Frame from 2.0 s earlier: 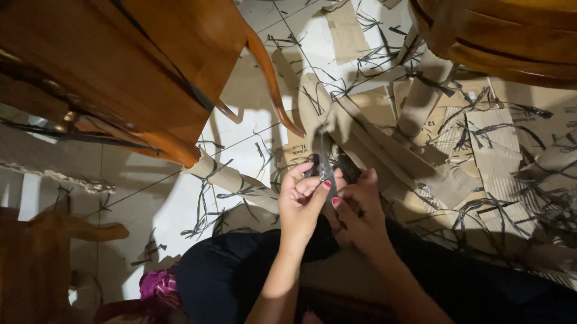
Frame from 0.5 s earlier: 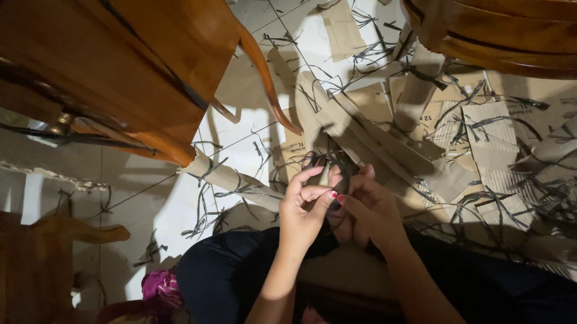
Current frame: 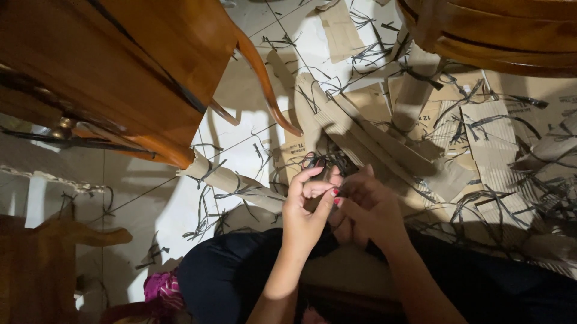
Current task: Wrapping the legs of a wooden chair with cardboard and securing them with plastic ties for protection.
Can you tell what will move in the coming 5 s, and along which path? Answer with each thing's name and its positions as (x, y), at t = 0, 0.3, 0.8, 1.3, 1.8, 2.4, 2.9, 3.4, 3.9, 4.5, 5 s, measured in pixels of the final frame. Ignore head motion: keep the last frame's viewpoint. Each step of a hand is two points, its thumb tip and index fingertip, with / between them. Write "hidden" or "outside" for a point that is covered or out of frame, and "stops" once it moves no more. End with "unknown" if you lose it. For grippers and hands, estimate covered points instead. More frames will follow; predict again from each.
black plastic tie strip: (339, 193) (326, 194) (343, 196) (341, 212) (339, 213) (332, 203) (335, 203) (335, 196) (334, 196) (315, 195) (285, 191)
left hand: (335, 191)/(321, 170) (331, 190)/(320, 171) (343, 205)/(336, 191) (333, 204)/(333, 208) (334, 210)/(327, 214) (326, 205)/(326, 197) (328, 207)/(330, 199) (326, 205)/(326, 202) (327, 201)/(328, 200) (307, 198)/(306, 195) (254, 195)/(262, 186)
right hand: (334, 204)/(341, 188) (343, 205)/(344, 191) (344, 207)/(351, 204) (347, 218)/(354, 214) (344, 214)/(351, 220) (342, 219)/(340, 206) (347, 213)/(342, 204) (354, 207)/(350, 197) (336, 209)/(339, 197) (323, 201)/(324, 191) (328, 186)/(330, 191)

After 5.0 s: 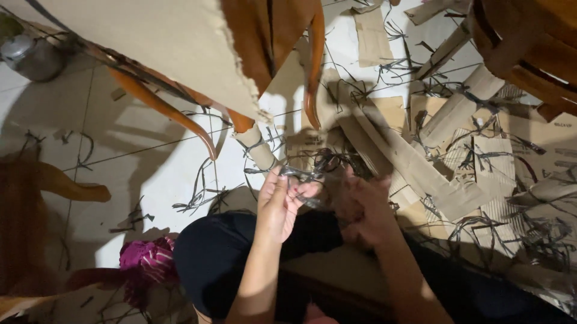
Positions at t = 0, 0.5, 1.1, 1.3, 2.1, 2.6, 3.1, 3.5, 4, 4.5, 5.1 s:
black plastic tie strip: (308, 178) (315, 197) (310, 171) (312, 159) (305, 186) (297, 187) (290, 163) (288, 173) (287, 179) (286, 193) (284, 190)
left hand: (280, 174)/(288, 168) (295, 202)/(295, 202) (292, 206)/(288, 201) (313, 197)/(312, 177) (297, 192)/(294, 181) (269, 184)/(258, 176) (260, 164)/(263, 161) (274, 161)/(277, 151) (261, 191)/(266, 191) (283, 192)/(278, 195) (286, 197)/(286, 183)
right hand: (350, 184)/(352, 189) (368, 164)/(362, 175) (349, 109)/(338, 107) (330, 151)/(321, 149) (322, 189)/(318, 184) (346, 189)/(343, 188) (320, 150)/(321, 159) (295, 178)/(307, 175) (308, 178)/(309, 177) (294, 184)/(310, 183) (289, 194)/(293, 193)

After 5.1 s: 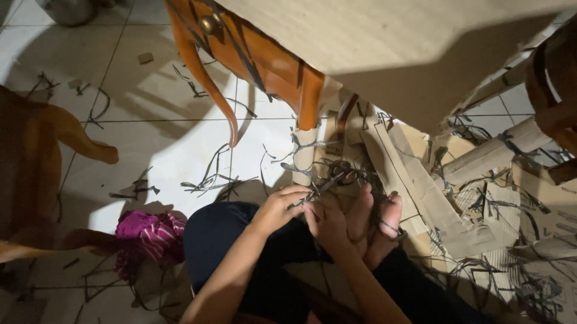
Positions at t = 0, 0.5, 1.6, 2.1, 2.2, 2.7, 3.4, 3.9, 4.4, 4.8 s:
left hand: (304, 209)/(308, 195) (298, 194)/(304, 189) (301, 203)/(296, 192) (299, 203)/(301, 199) (300, 202)/(302, 198) (306, 207)/(306, 204) (288, 195)/(279, 201) (298, 201)/(290, 195) (299, 198)/(303, 200) (304, 199)/(304, 197)
right hand: (308, 207)/(312, 207) (300, 199)/(310, 188) (305, 198)/(306, 188) (308, 194)/(307, 187) (308, 195)/(307, 186) (311, 202)/(313, 200) (333, 180)/(331, 180) (312, 198)/(316, 193) (323, 202)/(319, 205) (327, 198)/(326, 201)

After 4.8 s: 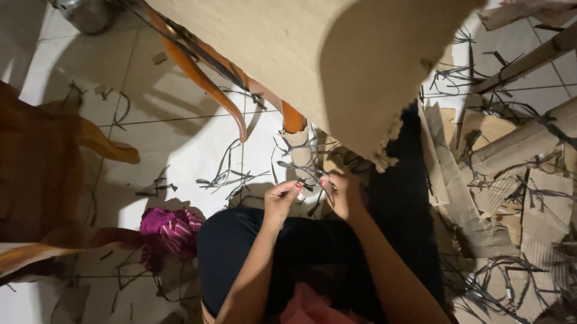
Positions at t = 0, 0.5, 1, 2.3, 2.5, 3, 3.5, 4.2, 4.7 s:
black plastic tie strip: (309, 186) (306, 193) (309, 190) (309, 190) (309, 192) (306, 191) (307, 189) (314, 193) (316, 206)
left hand: (300, 185)/(300, 183) (306, 187)/(304, 183) (303, 188)/(304, 185) (309, 190)/(309, 188) (310, 194)/(310, 190) (304, 192)/(305, 190) (307, 193)/(305, 188) (300, 186)/(304, 190) (312, 201)/(310, 198)
right hand: (322, 181)/(321, 184) (301, 205)/(303, 201) (309, 192)/(314, 192) (310, 192)/(311, 189) (310, 193)/(311, 189) (311, 190)/(313, 184) (307, 194)/(312, 185) (326, 185)/(329, 180) (316, 213)/(324, 208)

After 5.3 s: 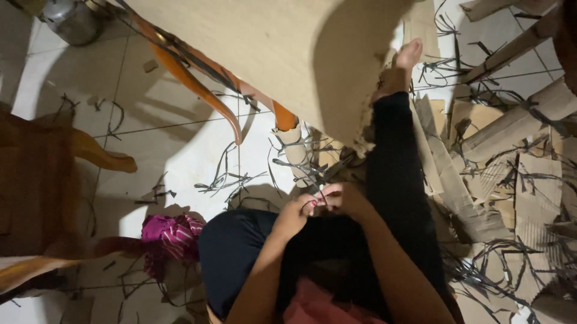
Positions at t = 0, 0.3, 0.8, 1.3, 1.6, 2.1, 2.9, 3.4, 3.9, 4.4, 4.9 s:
black plastic tie strip: (317, 200) (310, 196) (322, 180) (301, 172) (301, 180) (306, 180) (310, 197) (307, 193) (300, 189) (304, 197) (304, 188)
left hand: (314, 201)/(315, 207) (295, 193)/(300, 194) (287, 194)/(285, 185) (288, 177)/(279, 159) (287, 178)/(288, 182) (291, 182)/(292, 184) (302, 197)/(313, 191) (304, 192)/(304, 190) (298, 185)/(292, 184) (307, 197)/(303, 195) (287, 188)/(292, 198)
right hand: (319, 203)/(321, 200) (326, 198)/(329, 195) (375, 150)/(372, 149) (313, 155)/(309, 153) (314, 159)/(310, 155) (328, 166)/(321, 173) (307, 204)/(316, 208) (307, 192)/(308, 186) (297, 194)/(302, 191) (299, 202)/(300, 195) (327, 179)/(324, 181)

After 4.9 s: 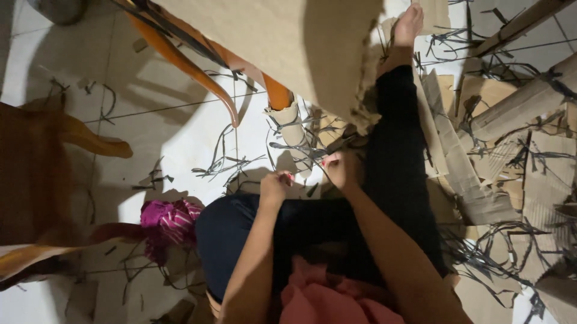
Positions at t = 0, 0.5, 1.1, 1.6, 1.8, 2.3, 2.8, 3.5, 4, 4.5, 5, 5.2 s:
left hand: (289, 174)/(294, 184) (294, 178)/(297, 179) (304, 177)/(301, 174) (306, 174)/(301, 173) (305, 175)/(300, 173) (304, 175)/(299, 172) (302, 177)/(297, 172) (301, 176)/(299, 172) (304, 172)/(299, 174) (303, 170)/(299, 174) (299, 168)/(294, 171) (299, 166)/(295, 170)
right hand: (329, 163)/(326, 166) (324, 171)/(321, 171) (314, 177)/(316, 180) (304, 181)/(308, 175) (305, 179)/(307, 175) (307, 171)/(308, 166) (306, 175)/(307, 168) (307, 172)/(306, 168) (309, 176)/(310, 175) (306, 181)/(307, 168) (304, 184)/(308, 166) (309, 169)/(312, 164)

